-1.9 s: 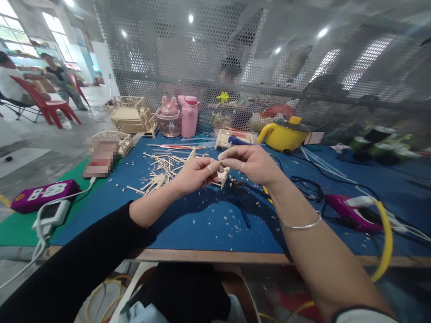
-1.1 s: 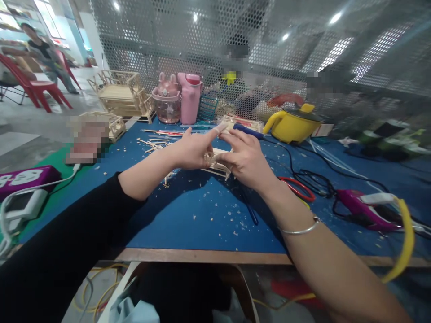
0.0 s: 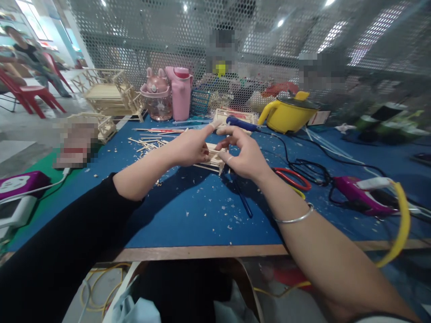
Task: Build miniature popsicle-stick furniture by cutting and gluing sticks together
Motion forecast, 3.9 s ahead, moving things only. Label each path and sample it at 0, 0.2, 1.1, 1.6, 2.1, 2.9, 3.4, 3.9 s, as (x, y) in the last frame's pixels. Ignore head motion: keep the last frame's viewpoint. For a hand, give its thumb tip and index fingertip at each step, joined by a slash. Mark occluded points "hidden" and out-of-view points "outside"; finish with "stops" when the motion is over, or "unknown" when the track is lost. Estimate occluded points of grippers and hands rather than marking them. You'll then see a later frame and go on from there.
blue hot glue gun: (241, 124) (241, 124) (241, 124) (241, 124) (241, 124) (241, 124) (236, 121) (255, 96)
miniature stick bed frame with partial railing: (212, 160) (212, 159) (204, 155) stops
thin wooden stick: (213, 152) (215, 151) (194, 149) (193, 149) (205, 151) (188, 151) (172, 145) (184, 146)
left hand: (206, 157)/(220, 124) (205, 157)/(220, 124) (169, 151)/(173, 119) (170, 152)/(174, 121) (198, 162)/(199, 149) (189, 154)/(188, 155) (162, 135)/(166, 140) (171, 136)/(180, 140)
right hand: (220, 153)/(216, 134) (212, 154)/(209, 136) (210, 155)/(210, 132) (209, 156)/(209, 131) (208, 156)/(210, 132) (228, 128)/(231, 115) (231, 133)/(236, 121) (249, 107)/(246, 108)

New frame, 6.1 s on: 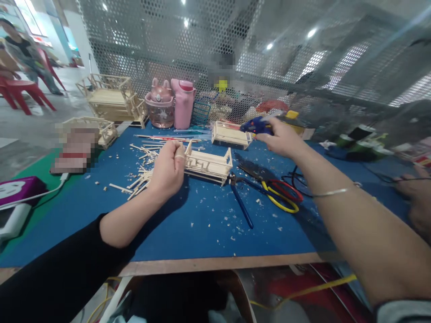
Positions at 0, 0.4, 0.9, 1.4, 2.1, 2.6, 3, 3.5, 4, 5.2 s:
blue hot glue gun: hidden (274, 143) (245, 175) (240, 175) (241, 180) (294, 145) (239, 129) (237, 134) stops
thin wooden stick: (196, 159) (194, 158) (197, 161) (197, 163) (198, 163) (194, 160) (189, 151) (211, 160) (205, 160) (202, 160)
left hand: (181, 148)/(186, 154) (181, 149)/(185, 153) (181, 152)/(186, 155) (183, 150)/(186, 155) (183, 150)/(186, 155) (182, 148)/(185, 154) (178, 145)/(181, 153) (204, 166)/(204, 175) (196, 157)/(199, 155) (189, 160)/(190, 139)

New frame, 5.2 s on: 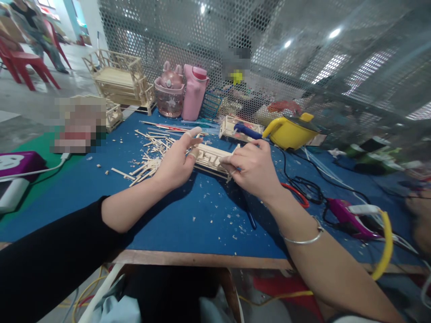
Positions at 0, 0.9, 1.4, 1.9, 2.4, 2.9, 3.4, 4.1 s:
miniature stick bed frame with partial railing: (212, 160) (212, 160) (211, 161) (211, 161) (213, 161) (215, 161) (221, 162) (219, 163)
thin wooden stick: (211, 153) (213, 155) (212, 155) (212, 155) (214, 155) (216, 155) (223, 157) (221, 157)
left hand: (197, 151)/(201, 129) (197, 152)/(201, 129) (197, 151)/(201, 130) (197, 151)/(201, 130) (196, 147)/(199, 128) (194, 147)/(198, 124) (216, 139)/(226, 126) (207, 156)/(222, 136)
right hand: (225, 162)/(221, 165) (222, 163)/(222, 135) (222, 163)/(222, 138) (223, 164)/(220, 141) (236, 159)/(237, 131) (236, 168)/(228, 140) (232, 167)/(224, 158) (233, 169)/(222, 153)

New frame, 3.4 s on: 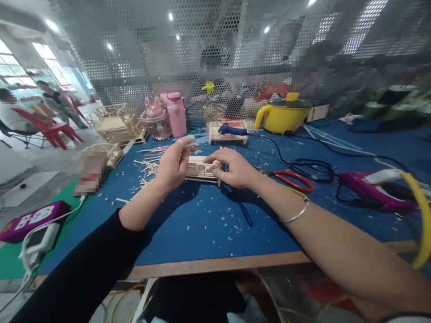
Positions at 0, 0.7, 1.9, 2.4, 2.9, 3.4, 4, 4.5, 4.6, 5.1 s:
left hand: (188, 150)/(194, 137) (188, 167)/(194, 146) (175, 159)/(175, 141) (189, 176)/(190, 142) (199, 175)/(194, 145) (177, 155)/(168, 138) (193, 168)/(190, 143) (201, 175)/(196, 148) (199, 171)/(195, 149) (203, 170)/(195, 155)
right hand: (214, 170)/(205, 163) (215, 171)/(202, 160) (244, 180)/(242, 183) (204, 161)/(203, 164) (199, 175)/(204, 175) (215, 164)/(213, 163) (216, 168)/(206, 158) (202, 175)/(203, 174) (203, 172)/(205, 174) (211, 160)/(213, 160)

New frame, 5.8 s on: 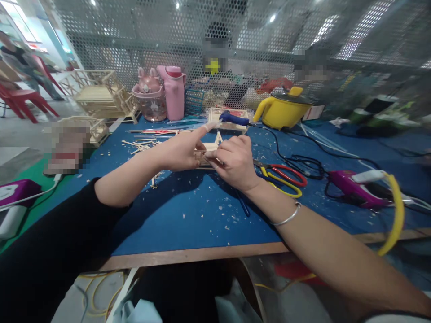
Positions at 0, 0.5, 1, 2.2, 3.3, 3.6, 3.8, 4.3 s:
left hand: (203, 164)/(219, 126) (200, 158)/(215, 118) (200, 158)/(213, 119) (200, 159)/(211, 119) (202, 157)/(211, 116) (203, 157)/(212, 116) (202, 157)/(212, 116) (200, 155)/(211, 116)
right hand: (206, 155)/(207, 157) (205, 155)/(207, 157) (214, 156)/(208, 151) (207, 156)/(199, 132) (220, 155)/(207, 129) (225, 152)/(216, 141) (219, 155)/(211, 146) (203, 156)/(204, 156)

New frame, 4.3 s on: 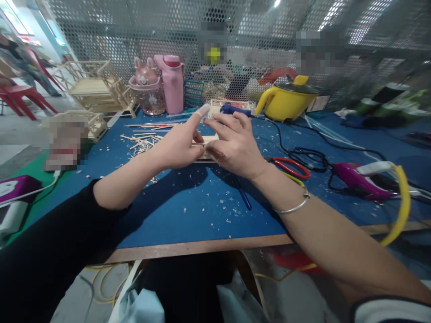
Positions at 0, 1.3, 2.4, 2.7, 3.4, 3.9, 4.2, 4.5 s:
miniature stick bed frame with partial railing: (207, 150) (197, 148) (197, 148) (196, 149) (195, 149) (196, 149) (200, 148) (200, 148)
left hand: (201, 148)/(211, 107) (232, 181)/(225, 188) (177, 131)/(182, 137) (177, 133)/(181, 137) (179, 135)/(182, 140) (179, 135)/(182, 139) (179, 134)/(182, 139) (180, 136)/(183, 135)
right hand: (203, 149)/(204, 150) (229, 177)/(218, 173) (213, 151)/(200, 129) (209, 151)/(199, 127) (209, 152)/(198, 128) (216, 155)/(202, 121) (228, 137)/(228, 134) (266, 112)/(257, 122)

